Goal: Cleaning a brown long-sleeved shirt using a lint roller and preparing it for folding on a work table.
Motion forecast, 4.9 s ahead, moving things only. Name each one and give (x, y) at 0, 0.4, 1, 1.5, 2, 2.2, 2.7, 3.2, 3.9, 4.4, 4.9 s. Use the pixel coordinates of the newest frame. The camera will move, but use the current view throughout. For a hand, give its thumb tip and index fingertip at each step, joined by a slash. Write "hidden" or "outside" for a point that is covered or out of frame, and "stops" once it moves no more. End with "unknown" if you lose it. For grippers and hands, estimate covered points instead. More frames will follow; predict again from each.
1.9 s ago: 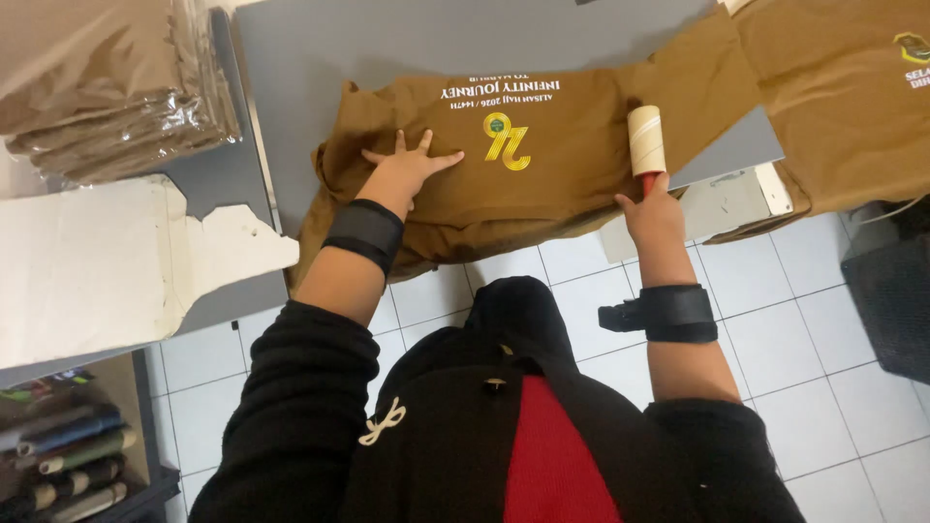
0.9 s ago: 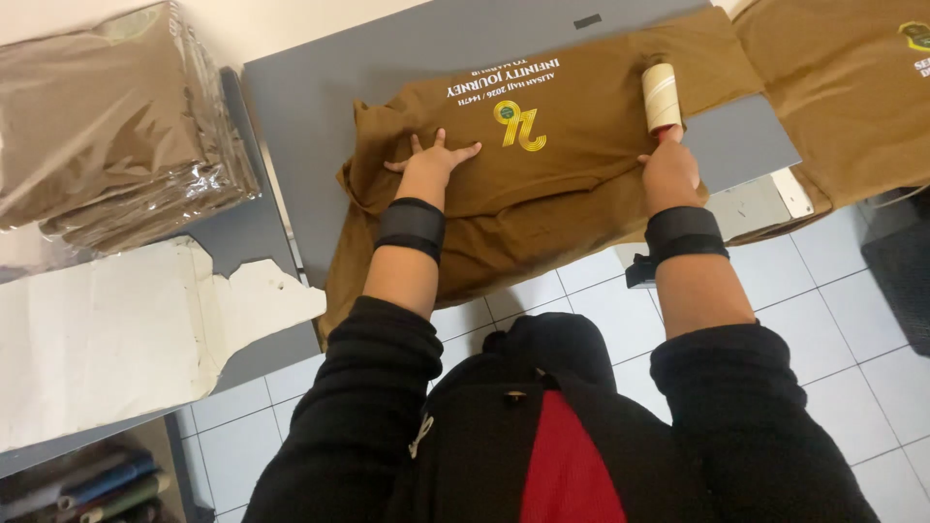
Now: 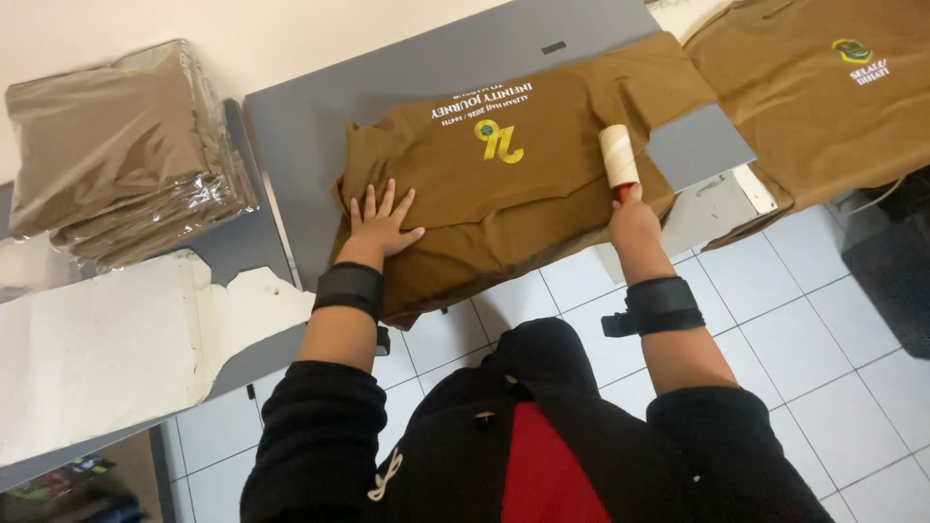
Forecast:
brown long-sleeved printed shirt: (501, 182) (488, 190) (492, 193) (494, 193) (491, 198) (491, 197) (497, 198) (513, 182) (509, 177) (515, 172) (512, 164)
lint roller with red handle: (619, 163) (513, 199) (602, 169) (567, 177) (530, 214) (544, 205) (626, 177) (587, 146) (558, 100) (559, 104) (491, 235)
left hand: (422, 231)/(412, 189) (418, 243)/(407, 205) (416, 242)/(407, 205) (416, 241)/(407, 204) (418, 241)/(409, 204) (417, 241)/(408, 204) (419, 244)/(411, 207) (429, 234)/(418, 197) (455, 243)/(424, 189) (461, 252)/(429, 187) (455, 252)/(427, 202)
right hand: (613, 200)/(634, 188) (529, 228)/(544, 217) (597, 202)/(617, 195) (575, 212)/(594, 204) (548, 248)/(562, 236) (561, 237)/(576, 227) (622, 224)/(651, 205) (616, 178)/(621, 155) (594, 119)/(588, 99) (592, 122)/(596, 108) (527, 262)/(527, 239)

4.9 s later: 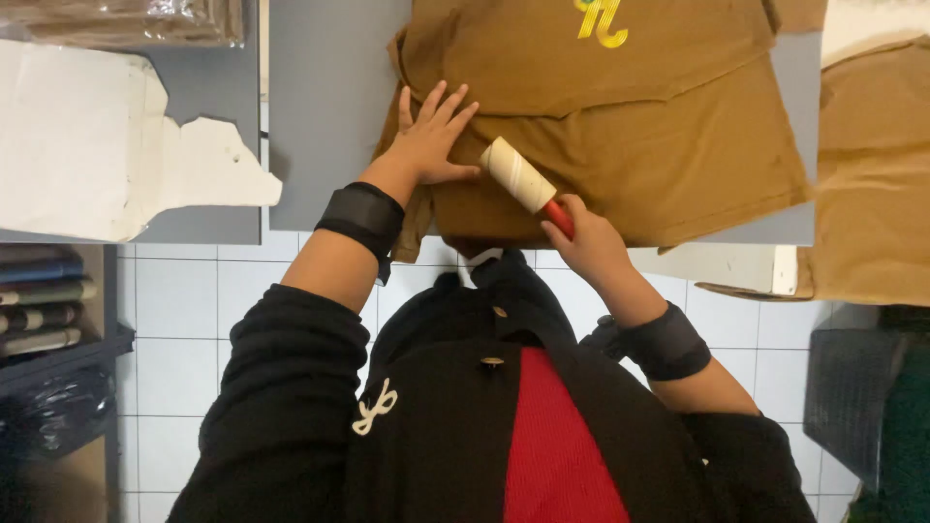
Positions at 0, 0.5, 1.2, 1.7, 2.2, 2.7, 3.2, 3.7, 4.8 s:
brown long-sleeved printed shirt: (589, 105) (588, 109) (604, 122) (603, 119) (609, 109) (619, 111) (621, 119) (612, 125) (618, 116)
lint roller with red handle: (523, 180) (605, 150) (619, 184) (623, 195) (768, 169) (728, 194) (735, 204) (821, 231) (712, 210)
left hand: (478, 178)/(472, 105) (465, 202)/(465, 121) (463, 220)/(467, 135) (463, 217)/(466, 136) (466, 210)/(466, 128) (472, 206)/(474, 127) (470, 217)/(473, 139) (473, 214)/(476, 137) (483, 201)/(484, 127)
right hand: (547, 228)/(559, 202) (610, 204)/(630, 184) (636, 231)/(651, 207) (645, 240)/(656, 224) (744, 214)/(769, 201) (723, 247)/(740, 234) (732, 261)/(749, 247) (794, 276)/(817, 264) (717, 258)/(732, 240)

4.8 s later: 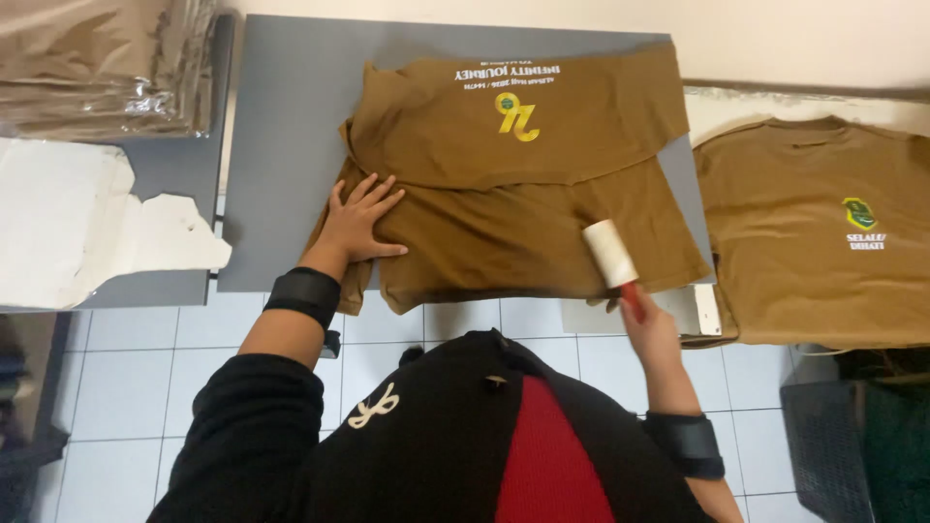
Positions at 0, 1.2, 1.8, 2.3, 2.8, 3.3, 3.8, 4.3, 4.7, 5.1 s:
brown long-sleeved printed shirt: (516, 182) (521, 182) (502, 175) (495, 181) (504, 178) (505, 187) (518, 132) (514, 124) (495, 146) (488, 153)
lint roller with red handle: (613, 261) (536, 257) (568, 259) (541, 269) (694, 244) (621, 193) (618, 134) (567, 199) (430, 255) (564, 230)
left hand: (404, 256)/(402, 193) (411, 245)/(406, 193) (400, 237)/(395, 184) (393, 242)/(386, 188) (390, 254)/(395, 210) (415, 266)/(411, 206) (407, 189)/(401, 140) (397, 257)/(400, 200) (398, 267)/(399, 196) (396, 276)/(395, 199)
right hand: (623, 304)/(635, 287) (547, 301)/(560, 280) (558, 303)/(574, 292) (539, 314)/(558, 299) (671, 286)/(690, 294) (627, 234)/(634, 219) (627, 180)/(632, 169) (574, 240)/(592, 238) (451, 293)/(465, 294) (551, 273)/(568, 275)

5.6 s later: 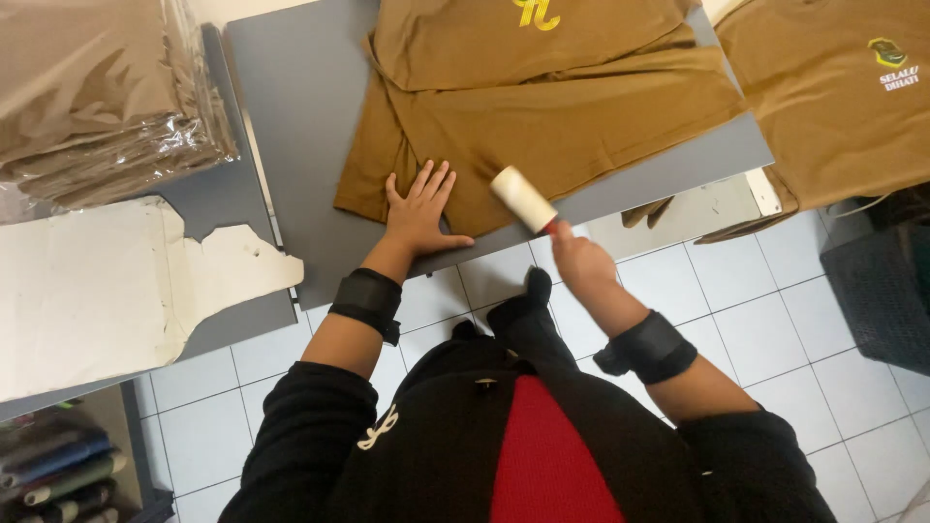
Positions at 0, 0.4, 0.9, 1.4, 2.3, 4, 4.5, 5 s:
brown long-sleeved printed shirt: (530, 90) (539, 86) (548, 90) (547, 93) (555, 89) outside outside outside
lint roller with red handle: (527, 203) (655, 159) (633, 163) (652, 169) (765, 208) hidden hidden outside
left hand: (472, 248)/(450, 173) (468, 241)/(451, 178) (466, 229)/(456, 175) (455, 229)/(461, 176) (454, 224)/(452, 179) unknown
right hand: (556, 238)/(568, 234) (652, 196)/(663, 202) (648, 200)/(659, 203) (663, 210)/(673, 213) (760, 239)/(757, 260) outside unknown

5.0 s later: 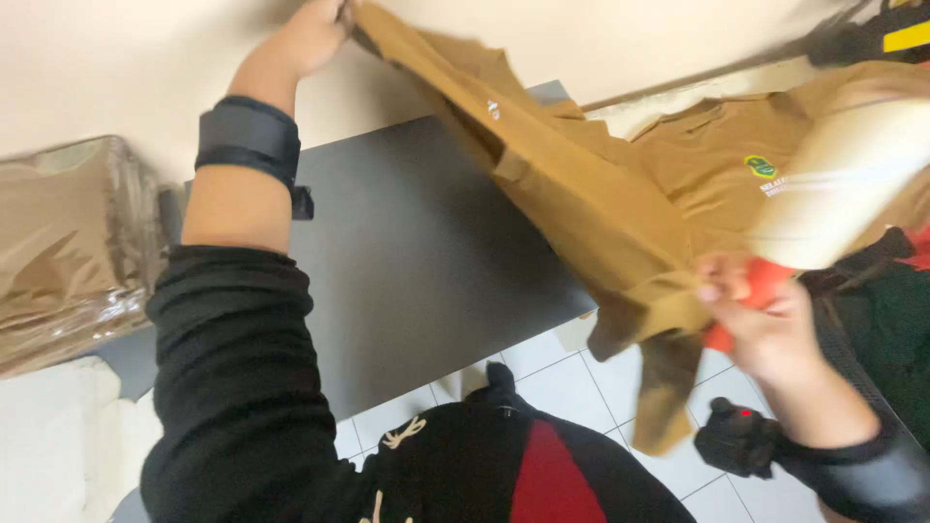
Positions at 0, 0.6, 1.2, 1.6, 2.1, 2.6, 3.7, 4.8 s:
brown long-sleeved printed shirt: (581, 203) (495, 223) (490, 226) (499, 218) (478, 220) (478, 242) (461, 263) (470, 257)
lint roller with red handle: (828, 196) (516, 236) (577, 127) (558, 46) (558, 214) (651, 196) (526, 268) (566, 270)
left hand: (346, 7)/(343, 8) (331, 214)/(323, 186) (387, 335)/(358, 257) (387, 341)/(357, 261) (352, 344)/(317, 262) (328, 352)/(311, 292) (324, 409)/(291, 367) (323, 415)/(289, 369)
right hand: (704, 296)/(740, 307) (523, 300)/(510, 274) (595, 170)/(589, 161) (590, 80)/(579, 67) (603, 234)/(587, 221) (649, 245)/(647, 236) (535, 314)/(551, 286) (572, 317)/(588, 293)

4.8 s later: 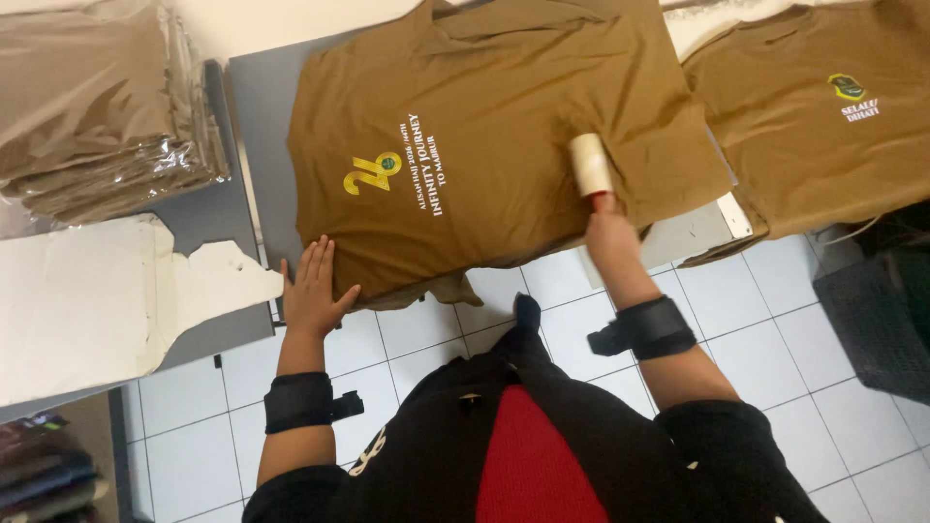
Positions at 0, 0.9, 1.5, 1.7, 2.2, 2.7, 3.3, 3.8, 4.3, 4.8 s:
brown long-sleeved printed shirt: (501, 145) (500, 159) (502, 122) (501, 124) (522, 113) (509, 129) (509, 136) (507, 126) (518, 134) (522, 128)
lint roller with red handle: (591, 170) (695, 133) (623, 99) (614, 96) (624, 144) (630, 170) (525, 205) (585, 171) (660, 162) (603, 162)
left hand: (359, 287)/(329, 242) (361, 275)/(336, 248) (365, 227)/(335, 186) (364, 211)/(336, 171) (385, 243)/(349, 196) (387, 260)/(346, 213) (381, 265)/(326, 217) (384, 261)/(325, 216) (387, 262)/(332, 217) (388, 261)/(334, 216)
right hand: (594, 217)/(612, 194) (701, 181)/(715, 168) (654, 137)/(641, 123) (647, 131)/(633, 110) (669, 173)/(653, 147) (641, 215)/(655, 200) (548, 243)/(552, 222) (596, 215)/(608, 193) (659, 205)/(678, 185) (614, 211)/(626, 190)

